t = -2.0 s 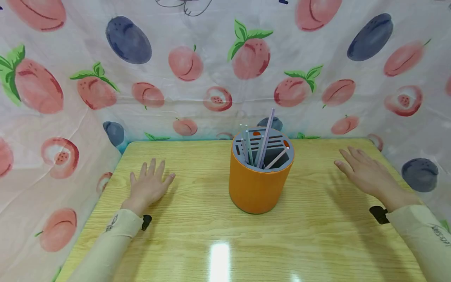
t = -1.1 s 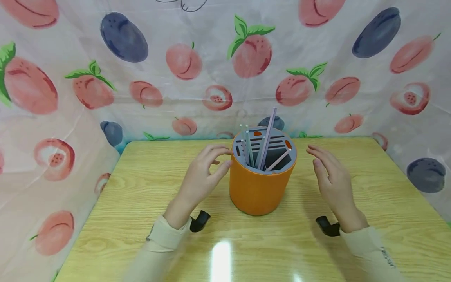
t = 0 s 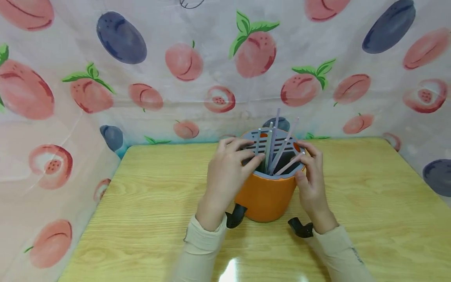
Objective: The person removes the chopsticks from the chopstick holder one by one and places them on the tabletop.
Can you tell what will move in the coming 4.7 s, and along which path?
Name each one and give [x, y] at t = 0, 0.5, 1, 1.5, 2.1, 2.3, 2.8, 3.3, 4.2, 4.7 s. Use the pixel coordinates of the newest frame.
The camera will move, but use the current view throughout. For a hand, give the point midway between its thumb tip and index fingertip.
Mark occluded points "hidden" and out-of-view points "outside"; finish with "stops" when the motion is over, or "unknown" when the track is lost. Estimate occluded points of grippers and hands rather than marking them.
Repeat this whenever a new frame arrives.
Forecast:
light blue chopstick: [257, 149] [255, 153] [251, 153] [214, 148] [182, 142] [199, 152] [212, 167] [215, 180] [217, 196] [214, 196]
left hand: [262, 158] [255, 158] [259, 157] [224, 141] [179, 128] [196, 130] [215, 148] [217, 162] [223, 175] [230, 154]

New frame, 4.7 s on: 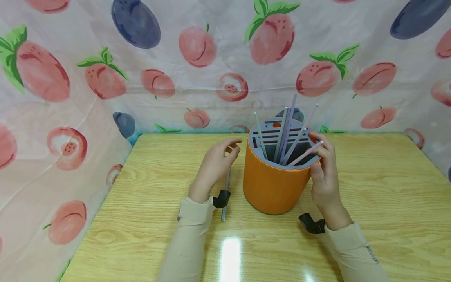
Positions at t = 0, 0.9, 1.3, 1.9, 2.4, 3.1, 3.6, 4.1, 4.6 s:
light green chopstick: [261, 138] [262, 140] [267, 142] [242, 131] [209, 126] [198, 129] [217, 140] [220, 149] [220, 165]
left hand: [242, 144] [265, 149] [268, 148] [246, 132] [204, 119] [193, 117] [217, 123] [225, 136] [222, 142]

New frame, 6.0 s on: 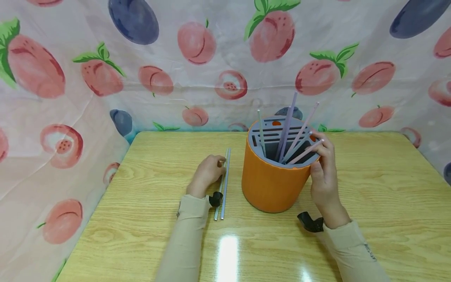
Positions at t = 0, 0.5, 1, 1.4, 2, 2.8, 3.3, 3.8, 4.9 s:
light green chopstick: [261, 134] [261, 134] [261, 134] [261, 134] [264, 140] [264, 139] [259, 138] [240, 132] [202, 125]
left hand: [227, 163] [238, 151] [248, 134] [259, 142] [271, 151] [270, 153] [267, 147] [249, 131] [201, 114]

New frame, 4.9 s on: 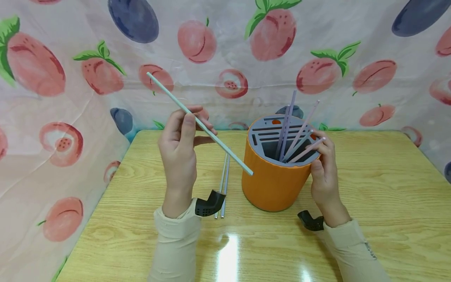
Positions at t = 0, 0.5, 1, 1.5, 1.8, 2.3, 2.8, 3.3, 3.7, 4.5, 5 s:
light green chopstick: [200, 123] [218, 132] [216, 143] [213, 154] [212, 157] [215, 170] [222, 183] stops
left hand: [200, 112] [219, 118] [221, 129] [216, 135] [216, 137] [216, 145] [224, 158] [227, 160] [233, 150] [252, 130] [280, 141]

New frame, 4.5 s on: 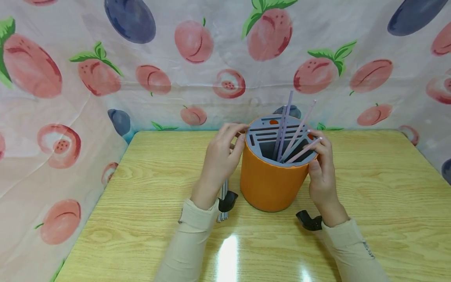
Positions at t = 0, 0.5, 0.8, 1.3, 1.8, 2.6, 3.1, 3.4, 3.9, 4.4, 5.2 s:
lavender chopstick: [279, 134] [279, 134] [279, 134] [271, 143] [251, 136] [204, 124] [174, 125] [180, 128] [207, 128] [207, 143] [211, 162]
left hand: [248, 132] [276, 142] [280, 142] [280, 153] [262, 138] [196, 111] [163, 113] [183, 111] [216, 123] [215, 131] [213, 141]

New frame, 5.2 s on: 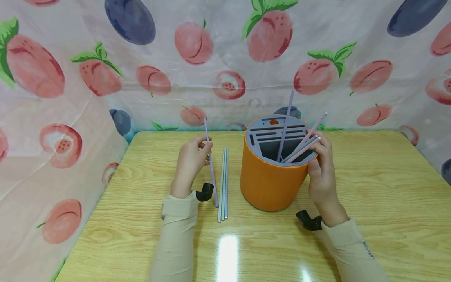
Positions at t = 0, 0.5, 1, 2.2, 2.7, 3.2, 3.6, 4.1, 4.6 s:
lavender chopstick: [211, 162] [214, 177] [214, 187] [219, 188] stops
left hand: [214, 141] [216, 150] [217, 157] [222, 160] [225, 153] [239, 141] [245, 137] [270, 146] [293, 156]

